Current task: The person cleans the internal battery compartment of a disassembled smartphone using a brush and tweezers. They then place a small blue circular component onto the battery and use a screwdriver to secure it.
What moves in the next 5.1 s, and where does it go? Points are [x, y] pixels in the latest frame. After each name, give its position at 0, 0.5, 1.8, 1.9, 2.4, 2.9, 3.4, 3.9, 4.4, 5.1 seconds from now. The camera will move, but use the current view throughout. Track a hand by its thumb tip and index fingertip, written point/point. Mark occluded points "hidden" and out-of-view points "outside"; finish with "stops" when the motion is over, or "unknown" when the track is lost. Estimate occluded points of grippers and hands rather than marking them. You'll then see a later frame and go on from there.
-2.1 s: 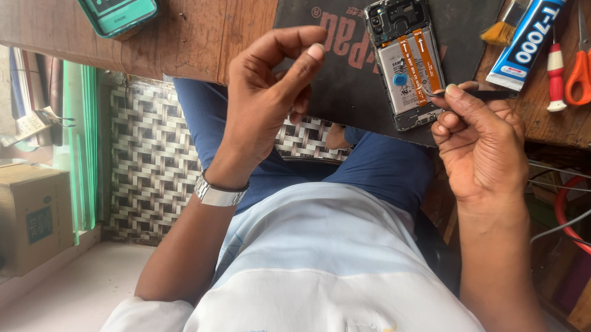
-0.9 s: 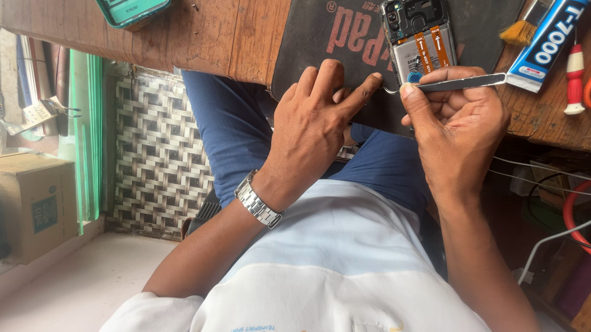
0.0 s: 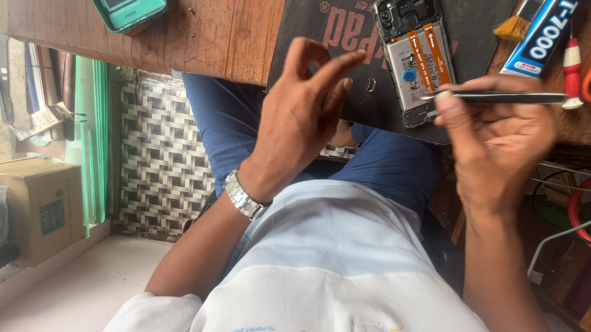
black curved tweezers: [497, 97] outside hidden hidden hidden hidden hidden hidden hidden hidden
green-handled brush with yellow bristles: [526, 8] [526, 8] [525, 0] [527, 2] [526, 59] [468, 67] [489, 66] [484, 55] [509, 62] [479, 64]
left hand: [345, 87]/[357, 58] [363, 48]/[400, 26] [398, 71]/[395, 54] [395, 70]/[397, 50] [380, 98]/[405, 64] [381, 106]/[406, 65] [385, 103]/[410, 63] [389, 103]/[411, 61] [389, 97]/[418, 52] [401, 59]/[394, 39]
right hand: [447, 93]/[477, 87] [564, 97]/[585, 77] [508, 27]/[534, 12] [516, 34]/[535, 27] [481, 67]/[508, 54] [435, 65]/[438, 61] [441, 68]/[447, 62] [443, 61]/[448, 61] [485, 72]/[489, 59] [438, 64]/[452, 50]

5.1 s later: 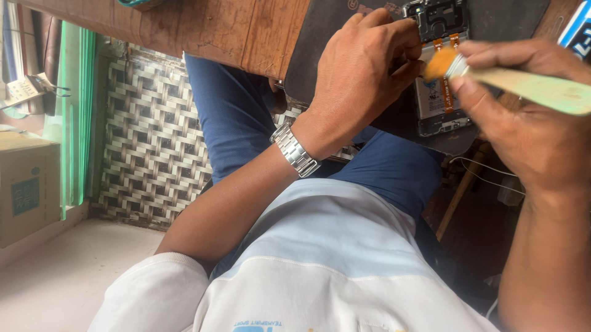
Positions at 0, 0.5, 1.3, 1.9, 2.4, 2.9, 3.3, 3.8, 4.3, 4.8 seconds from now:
green-handled brush with yellow bristles: [513, 81] [499, 92] [498, 87] [519, 85] [505, 87] [491, 98] [570, 86] [541, 56] [521, 69] [521, 69]
small blue round sensor with flex cable: hidden hidden hidden [425, 79] [424, 78] [421, 80] [419, 81] [418, 81] [417, 81] [385, 59]
left hand: [416, 66]/[412, 45] [414, 65]/[411, 47] [413, 67]/[406, 53] [411, 67]/[401, 55] [412, 66]/[401, 56] [410, 67]/[401, 56] [408, 69]/[399, 58] [387, 60]/[390, 50] [403, 76]/[388, 67] [375, 61]/[351, 56]
right hand: [459, 75]/[474, 63] [454, 82]/[463, 71] [452, 84]/[467, 73] [461, 71]/[467, 58] [453, 72]/[463, 68] [442, 95]/[453, 89] [511, 80]/[529, 78] [497, 76]/[537, 52] [486, 86]/[513, 70] [463, 102]/[480, 88]

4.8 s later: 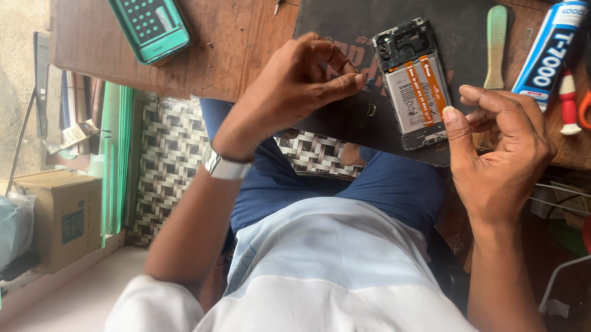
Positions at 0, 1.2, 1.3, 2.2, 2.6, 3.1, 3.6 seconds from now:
small blue round sensor with flex cable: [368, 82] [366, 81] [359, 75] [364, 38] [354, 46] [337, 49] [337, 49]
teal phone back cover: [149, 20] [149, 20] [149, 20] [149, 20] [139, 1] outside outside
left hand: [359, 85]/[339, 82] [352, 74]/[341, 63] [343, 69]/[332, 53] [240, 17]/[137, 3] [218, 36]/[143, 1] [181, 19]/outside outside
right hand: [449, 113]/[464, 99] [363, 91]/[375, 63] [361, 89]/[367, 64] [360, 43]/[370, 31] [356, 52]/[355, 38] [331, 49]/[328, 27] [236, 40]/[236, 30]

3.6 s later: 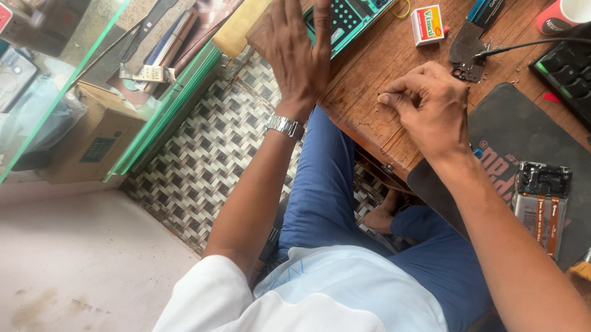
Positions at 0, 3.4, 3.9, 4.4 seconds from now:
right hand: [379, 92]/[386, 85] [379, 101]/[385, 97] [388, 74]/[403, 67] [378, 76]/[385, 64]

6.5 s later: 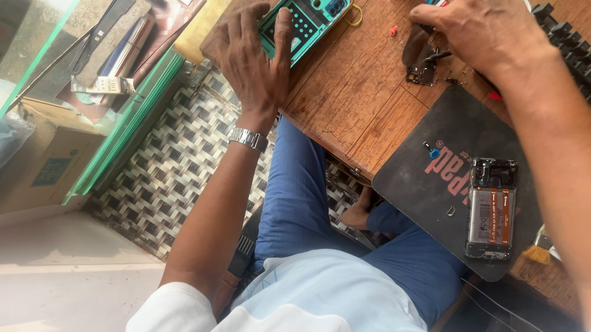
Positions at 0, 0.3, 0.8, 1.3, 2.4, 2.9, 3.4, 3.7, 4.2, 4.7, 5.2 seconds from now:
teal phone back cover: [307, 20] [306, 21] [306, 21] [303, 23] [305, 23] [297, 23] [288, 23] [290, 22] [361, 72] [359, 85] [361, 88]
flat metal pry blade with blue-black grip: [412, 37] [405, 40] [394, 45] [397, 71] [363, 25] [391, 30] [421, 35] [410, 51] [449, 101] [405, 101] [390, 112]
left hand: outside outside outside outside [339, 35]/outside unknown

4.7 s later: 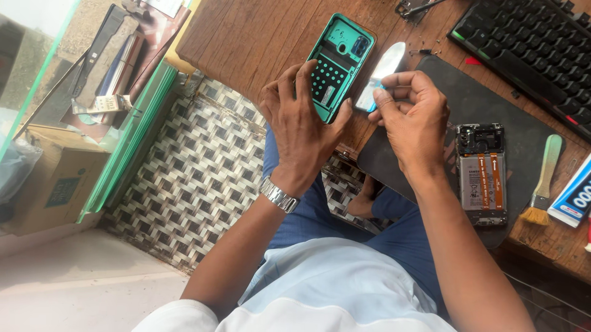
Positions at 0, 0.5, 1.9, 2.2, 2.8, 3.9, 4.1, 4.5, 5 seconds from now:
small blue round sensor with flex cable: [415, 126] [415, 126] [415, 126] [415, 126] [415, 126] [415, 126] [414, 122] [396, 110] [336, 66]
flat metal pry blade with blue-black grip: [381, 77] [369, 90] stops
left hand: [348, 106]/[310, 62] [339, 121]/[309, 63] [419, 188]/[417, 178] [423, 182]/[430, 184] [401, 154]/[407, 134] [298, 164]/[282, 167] [249, 145]/[253, 139] [229, 140]/[220, 133] [210, 141]/[207, 145]
right hand: [376, 91]/[383, 84] [362, 105]/[369, 93] [460, 216]/[487, 201] [428, 202]/[441, 181] [414, 195]/[421, 184] [408, 154]/[422, 141] [403, 122]/[411, 120] [394, 108]/[398, 105] [338, 63]/[335, 59]

